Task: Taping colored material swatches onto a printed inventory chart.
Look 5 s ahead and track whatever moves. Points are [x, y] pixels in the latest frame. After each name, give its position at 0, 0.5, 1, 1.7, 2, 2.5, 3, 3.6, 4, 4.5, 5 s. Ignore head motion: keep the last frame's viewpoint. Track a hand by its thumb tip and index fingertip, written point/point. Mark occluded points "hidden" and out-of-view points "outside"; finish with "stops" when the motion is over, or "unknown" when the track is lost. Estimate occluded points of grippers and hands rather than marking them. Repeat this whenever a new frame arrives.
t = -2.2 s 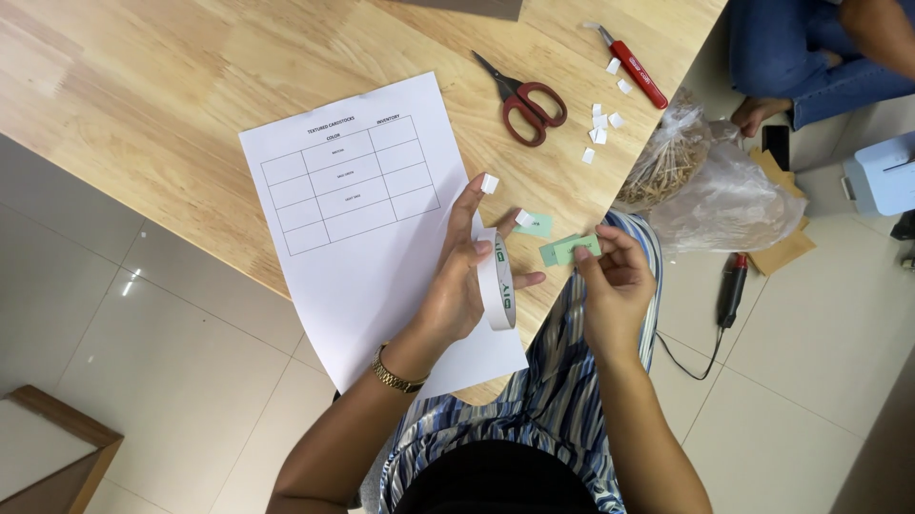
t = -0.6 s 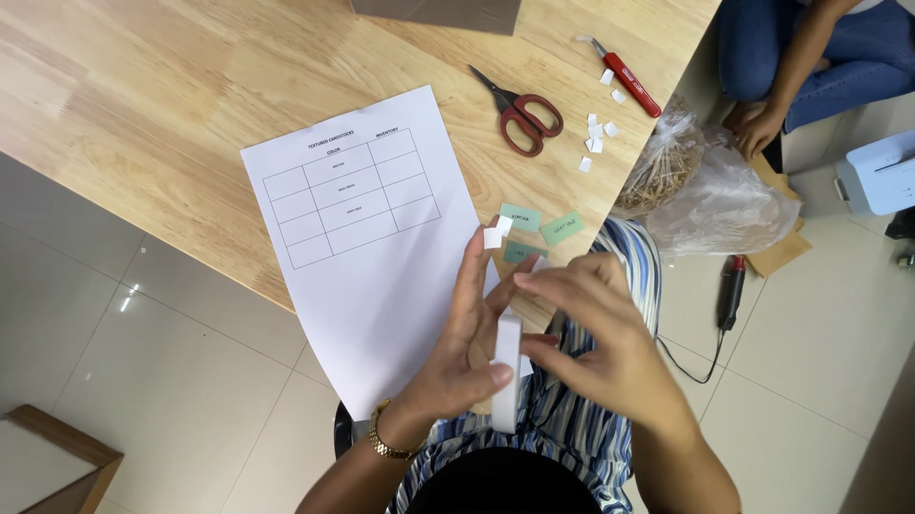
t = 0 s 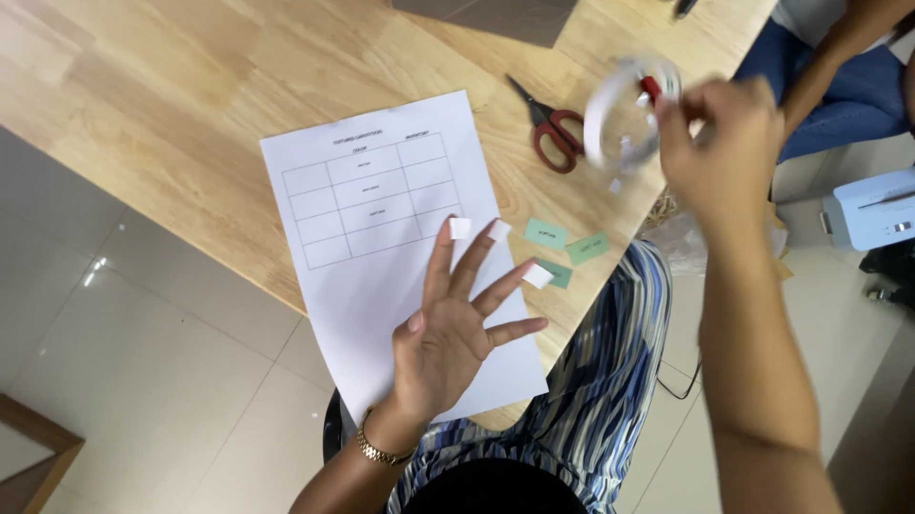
white tape roll: [631, 114] [603, 82] stops
white tape square: [459, 227] [515, 280] [553, 285] hidden hidden hidden [537, 231] [552, 237] [562, 240] [575, 245] [564, 274]
white tape square: [499, 230] [524, 260] [566, 273] [586, 252] stops
white tape square: [538, 276] hidden hidden hidden hidden hidden [593, 274] [546, 233] stops
left hand: [426, 314]/[447, 223] [478, 390]/[504, 269] [533, 388]/[549, 275] [563, 301]/[606, 246] [563, 300]/[603, 240] [576, 310]/[597, 234] [543, 346]/[530, 218] [548, 282]/[550, 206] [544, 281]/[548, 206] [550, 316]/[574, 227] [541, 331]/[532, 260]
right hand: [662, 103]/[676, 126] [536, 260]/[534, 245] [571, 273]/[575, 269] [595, 246]/[594, 251] [589, 246]/[600, 258] [632, 254]/[650, 256] [597, 274]/[601, 270] [554, 232]/[560, 238] [549, 234]/[563, 239] [586, 252]/[588, 229] [568, 274]/[578, 276]

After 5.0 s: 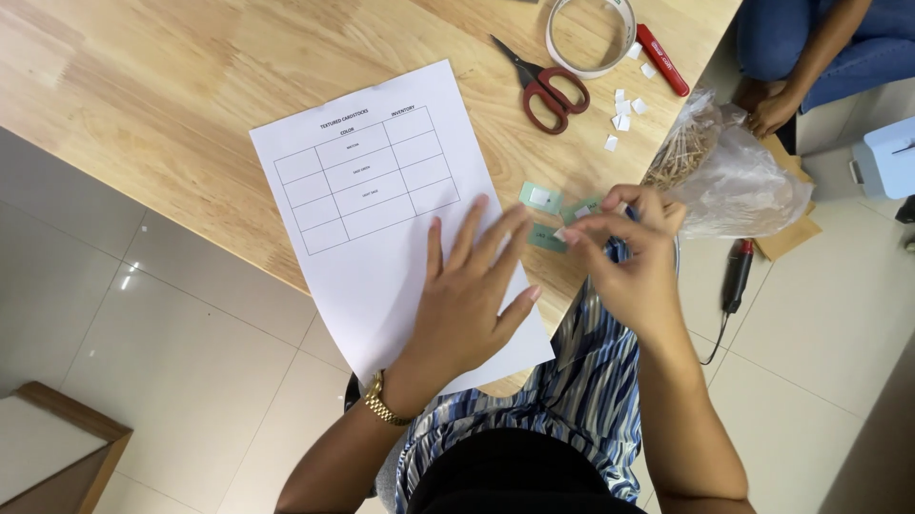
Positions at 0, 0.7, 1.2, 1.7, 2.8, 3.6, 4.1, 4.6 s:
pale mint swatch: [540, 197] [540, 197] [539, 189] [543, 175] [619, 184] [719, 291] [726, 347] [700, 357]
white tape square: [539, 196] [539, 196] [534, 186] [536, 173] [616, 179] [718, 291] [735, 348] [687, 350]
left hand: [538, 290]/[525, 220] [535, 281]/[538, 242] [523, 193]/[533, 179] [526, 181]/[549, 167] [605, 174]/[612, 170] [709, 304]/[691, 311] [730, 363]/[708, 369] [693, 360]/[691, 361]
right hand: [564, 232]/[574, 234] [549, 237]/[579, 223] [673, 276]/[686, 279] [688, 293]/[695, 291] [649, 203]/[659, 198] [696, 288]/[692, 297] [771, 325]/[711, 350] [671, 346]/[676, 339]

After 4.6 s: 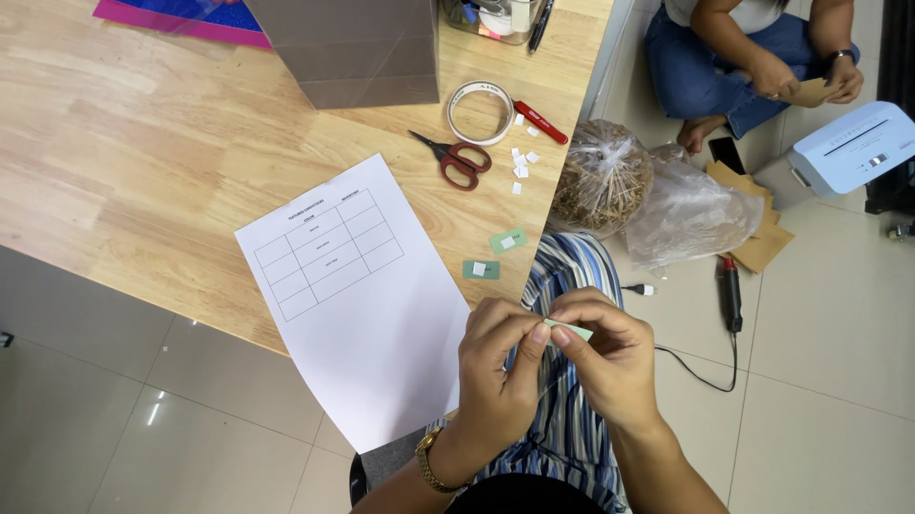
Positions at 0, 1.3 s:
left hand: [543, 326]/[555, 333] [566, 344]/[563, 345]
right hand: [552, 330]/[555, 323] [579, 332]/[577, 328]

